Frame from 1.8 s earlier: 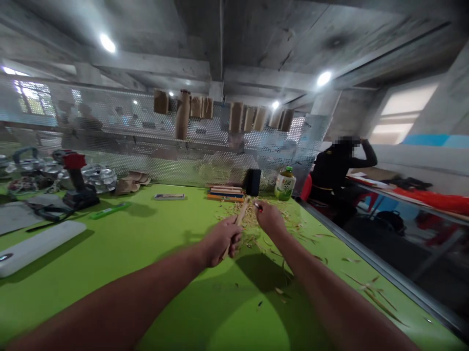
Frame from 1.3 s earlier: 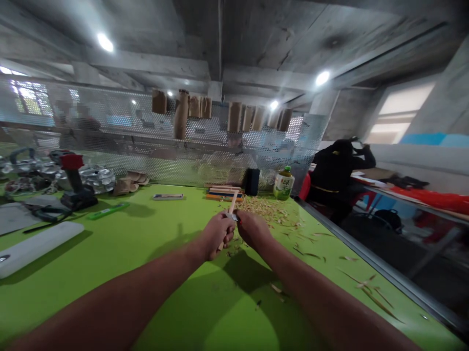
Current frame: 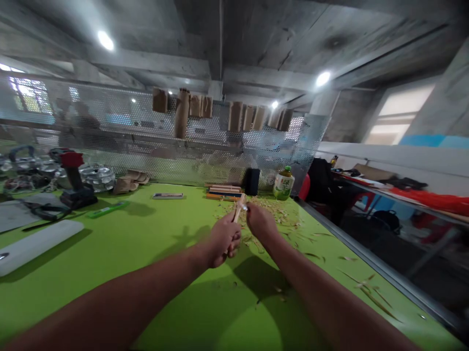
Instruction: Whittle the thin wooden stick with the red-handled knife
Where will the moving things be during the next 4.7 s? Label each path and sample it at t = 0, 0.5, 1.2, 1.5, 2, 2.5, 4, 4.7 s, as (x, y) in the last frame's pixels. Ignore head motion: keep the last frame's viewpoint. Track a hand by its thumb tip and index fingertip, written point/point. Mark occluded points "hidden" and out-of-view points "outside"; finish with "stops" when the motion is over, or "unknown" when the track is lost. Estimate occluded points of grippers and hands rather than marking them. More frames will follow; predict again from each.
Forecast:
red-handled knife: (248, 210) (252, 209) (257, 202) (266, 204) (239, 215) (272, 204) (238, 216) (255, 207)
left hand: (244, 233)/(245, 215) (237, 224)/(238, 225) (249, 236)/(251, 232) (242, 225)/(245, 216) (239, 225)/(241, 221) (248, 228)/(250, 226) (235, 223)/(237, 220) (244, 232)/(244, 218)
right hand: (251, 211)/(248, 210) (252, 210)/(248, 207) (261, 208)/(257, 206) (265, 207)/(262, 205) (244, 215)/(241, 214) (267, 204)/(265, 203) (240, 217)/(238, 220) (257, 206)/(254, 206)

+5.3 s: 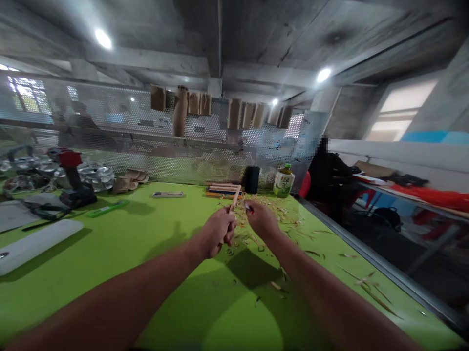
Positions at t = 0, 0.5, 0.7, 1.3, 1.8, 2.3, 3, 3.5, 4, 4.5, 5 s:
thin wooden stick: (232, 210) (233, 211) (239, 217) (242, 216) (232, 209) (243, 220) (241, 220) (219, 210) (201, 231) (213, 215) (213, 214)
red-handled knife: (249, 209) (241, 212) (254, 202) (268, 203) (239, 213) (261, 204) (268, 202) (252, 213) (236, 207) (237, 213) (237, 213)
left hand: (237, 221)/(239, 212) (240, 223)/(240, 217) (244, 229)/(247, 217) (244, 228)/(248, 216) (236, 222)/(237, 215) (244, 231)/(244, 216) (239, 236)/(250, 226) (232, 211)/(236, 212) (229, 209)/(229, 214) stops
right hand: (248, 209)/(244, 207) (243, 212)/(240, 211) (254, 206)/(250, 206) (266, 201)/(263, 199) (241, 214)/(237, 213) (260, 203)/(255, 199) (260, 195)/(256, 197) (249, 196)/(242, 205) (233, 211)/(239, 219) (230, 220)/(234, 219) (233, 218)/(237, 219)

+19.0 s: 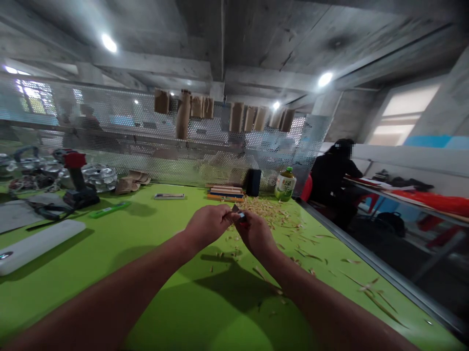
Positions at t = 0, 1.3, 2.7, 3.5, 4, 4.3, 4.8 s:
thin wooden stick: (210, 220) (207, 219) (218, 241) (231, 219) (243, 226) (232, 220) (235, 223)
red-handled knife: (242, 216) (241, 218) (254, 221) (243, 218) (270, 208) (238, 222) (252, 209)
left hand: (237, 215)/(228, 222) (235, 214)/(229, 221) (243, 223)/(238, 232) (239, 222)/(238, 226) (245, 232)/(245, 235) (238, 225)/(236, 226) (241, 230)/(241, 234)
right hand: (235, 219)/(238, 226) (233, 221)/(236, 226) (241, 212)/(244, 213) (246, 223)/(243, 224) (267, 208)/(264, 207) (239, 222)/(238, 224) (255, 212)/(253, 213)

